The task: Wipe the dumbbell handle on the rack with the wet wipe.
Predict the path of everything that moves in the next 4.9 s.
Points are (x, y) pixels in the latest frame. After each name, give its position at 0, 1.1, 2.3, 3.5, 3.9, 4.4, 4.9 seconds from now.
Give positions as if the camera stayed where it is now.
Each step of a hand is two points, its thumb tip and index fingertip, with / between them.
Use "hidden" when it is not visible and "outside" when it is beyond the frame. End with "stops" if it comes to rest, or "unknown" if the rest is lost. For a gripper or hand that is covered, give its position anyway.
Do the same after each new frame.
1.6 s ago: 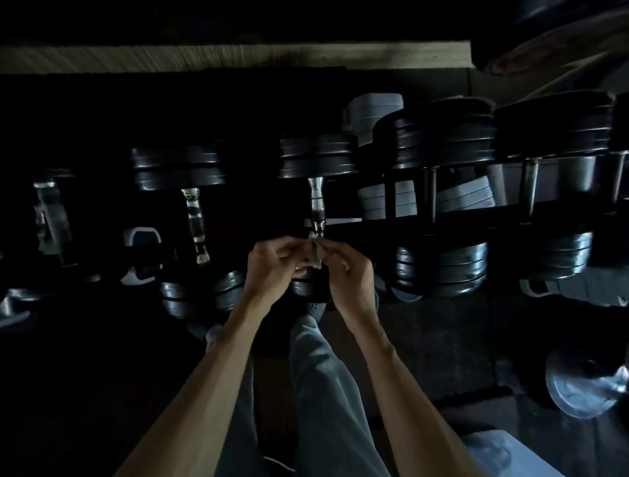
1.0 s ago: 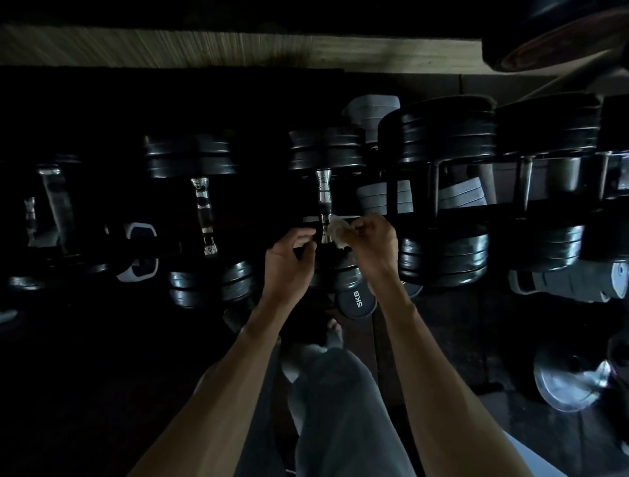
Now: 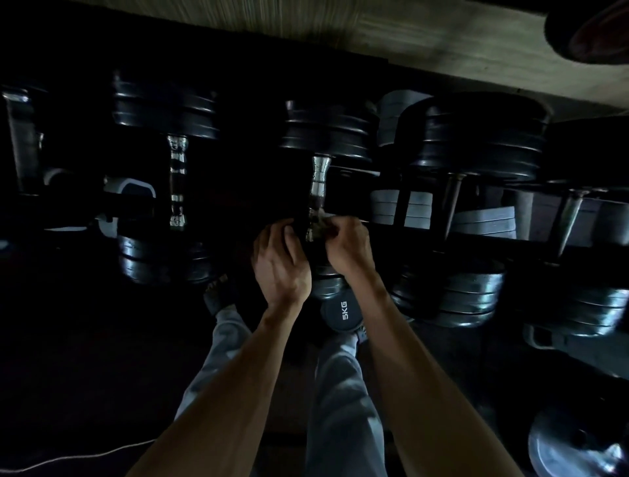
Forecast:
white wet wipe: (323, 222) (317, 219) (313, 207) (311, 208) (309, 208) (308, 203) (306, 202)
left hand: (284, 230)/(294, 224) (287, 231)/(295, 227) (287, 232)/(297, 229) (286, 232)/(297, 234) stops
right hand: (327, 229)/(318, 229) (327, 214)/(318, 224) (325, 196)/(314, 206) (332, 197)/(316, 205) (328, 189)/(318, 204) (325, 197)/(315, 197) (327, 191)/(317, 199)

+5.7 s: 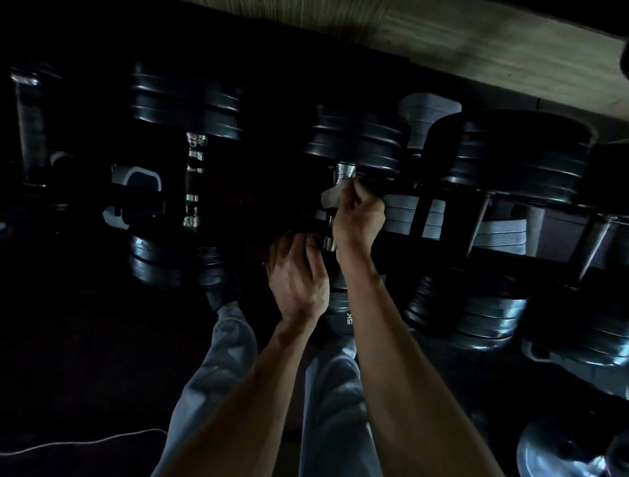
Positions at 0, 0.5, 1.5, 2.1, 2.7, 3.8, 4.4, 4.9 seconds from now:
white wet wipe: (332, 196) (336, 191) (338, 182) (337, 201) (343, 217) (328, 171) (335, 172) (336, 172)
left hand: (305, 241)/(316, 244) (304, 241)/(315, 245) (304, 241)/(317, 244) (310, 242)/(317, 241) (346, 213)/(351, 231) (330, 176)/(333, 181) (338, 170)/(339, 176) (339, 181)/(340, 177)
right hand: (350, 183)/(338, 193) (350, 185)/(334, 197) (358, 181)/(344, 185) (352, 191)/(355, 187) (354, 222)/(357, 206) (347, 234)/(336, 234) (345, 239)/(336, 244) (350, 239)/(338, 247)

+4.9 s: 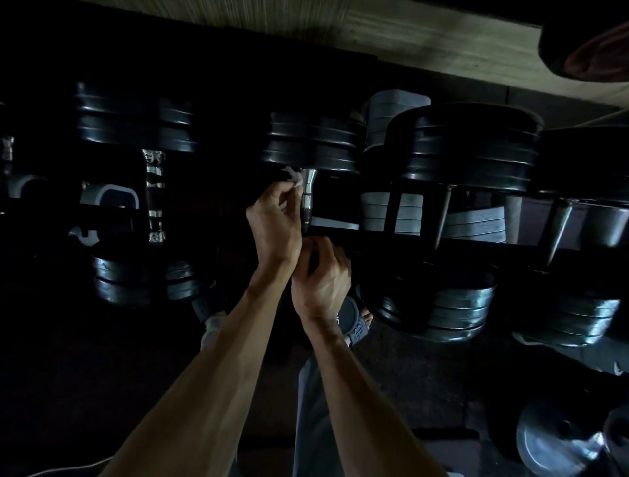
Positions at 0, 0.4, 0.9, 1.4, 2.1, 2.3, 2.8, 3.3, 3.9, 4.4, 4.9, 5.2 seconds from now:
white wet wipe: (294, 177) (296, 180) (294, 176) (295, 181) (296, 190) (293, 197) (292, 206) (291, 225) (293, 231) (295, 218) (295, 203) (294, 193)
left hand: (298, 186)/(299, 181) (303, 188)/(307, 195) (301, 182)/(304, 196) (296, 185)/(303, 187) (295, 194)/(299, 194) (296, 207)/(301, 203) (290, 207)/(292, 211) (289, 227)/(289, 228) (296, 227)/(292, 233) (290, 213)/(296, 218) (294, 210)/(300, 214) (295, 201)/(294, 205)
right hand: (313, 243)/(304, 251) (313, 244)/(305, 251) (322, 251)/(319, 243) (330, 255)/(331, 242) (330, 258)/(324, 252) (332, 259)/(324, 252) (330, 259)/(325, 252) (331, 259)/(325, 253) (330, 260)/(327, 253) (330, 260)/(326, 257) stops

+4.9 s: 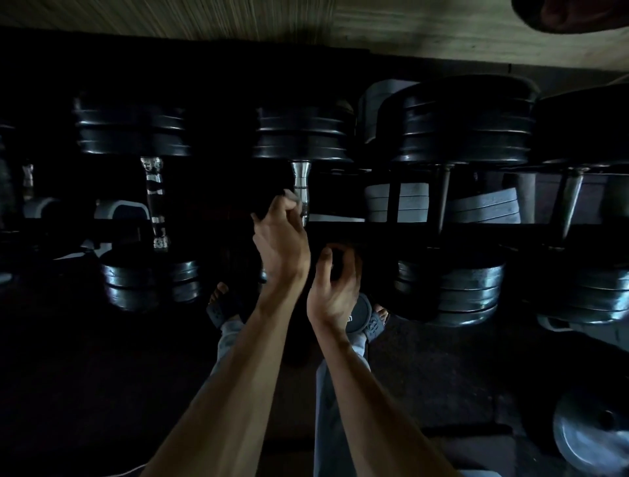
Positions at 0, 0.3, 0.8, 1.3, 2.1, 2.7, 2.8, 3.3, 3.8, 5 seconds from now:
white wet wipe: (292, 198) (290, 187) (295, 182) (410, 269) (456, 221) (460, 213) (454, 204) (460, 201) (461, 177) (459, 194)
left hand: (291, 204)/(297, 208) (291, 196)/(292, 199) (296, 193)/(297, 195) (405, 251)/(404, 240) (423, 227)/(419, 225) (420, 231)/(423, 231) stops
right hand: (330, 251)/(326, 248) (330, 250)/(326, 250) (324, 248)/(328, 240) (418, 263)/(419, 256) (463, 224)/(450, 234) (454, 215)/(445, 220) (446, 211)/(438, 212) (470, 202)/(457, 202) (472, 186)/(453, 195) (470, 196)/(454, 203)

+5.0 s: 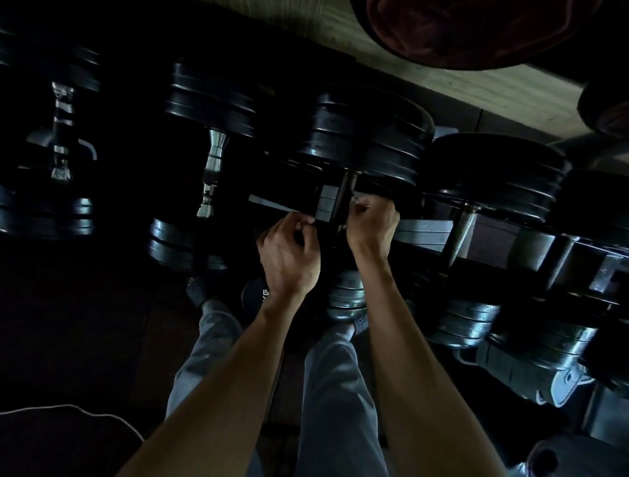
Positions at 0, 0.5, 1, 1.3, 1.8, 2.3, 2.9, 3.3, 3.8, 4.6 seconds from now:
white wet wipe: (357, 200) (350, 219) (348, 223) (347, 226) (349, 236) (321, 191) (344, 176) (349, 182) (343, 186) (333, 201)
left hand: (302, 222)/(314, 224) (303, 221)/(314, 227) (303, 223)/(313, 231) (305, 224)/(314, 233) (324, 226)/(323, 213) (324, 196)/(313, 195) (337, 178)/(337, 183) (345, 189)/(350, 182) (333, 188)/(341, 184) (333, 200)/(332, 200)
right hand: (365, 204)/(352, 208) (353, 220)/(344, 226) (353, 221)/(344, 226) (353, 230)/(345, 236) (354, 233)/(347, 232) (379, 248)/(371, 237) (382, 256)/(365, 247) stops

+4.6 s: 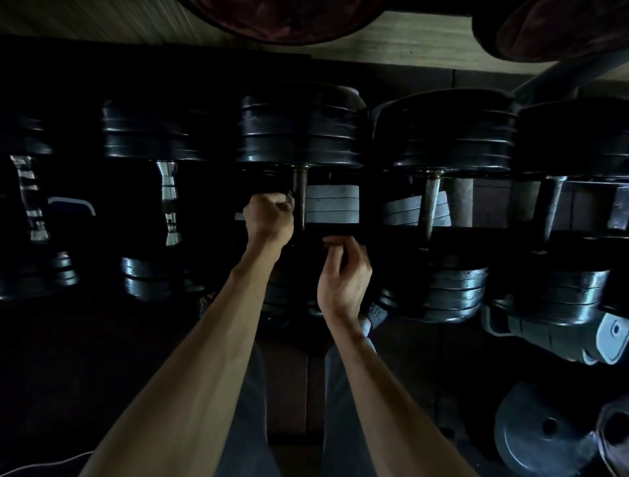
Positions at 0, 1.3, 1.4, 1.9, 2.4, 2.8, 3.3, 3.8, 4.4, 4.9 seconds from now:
white wet wipe: (289, 201) (290, 219) (289, 220) (291, 229) (381, 255) (465, 241) (447, 227) (449, 226) (447, 226) (442, 219)
left hand: (287, 199)/(289, 200) (286, 222)/(298, 222) (283, 223)/(293, 227) (290, 220)/(294, 226) (386, 256)/(375, 232) (416, 238)/(415, 231) (414, 233)/(416, 233) (420, 238)/(423, 240) stops
right hand: (340, 245)/(325, 243) (341, 245)/(325, 247) (340, 246)/(325, 246) (341, 245)/(325, 249) (381, 265)/(383, 229) (474, 244)/(475, 222) (448, 227)/(444, 237) (451, 229)/(451, 242) (450, 229)/(436, 233) (448, 221)/(437, 229)

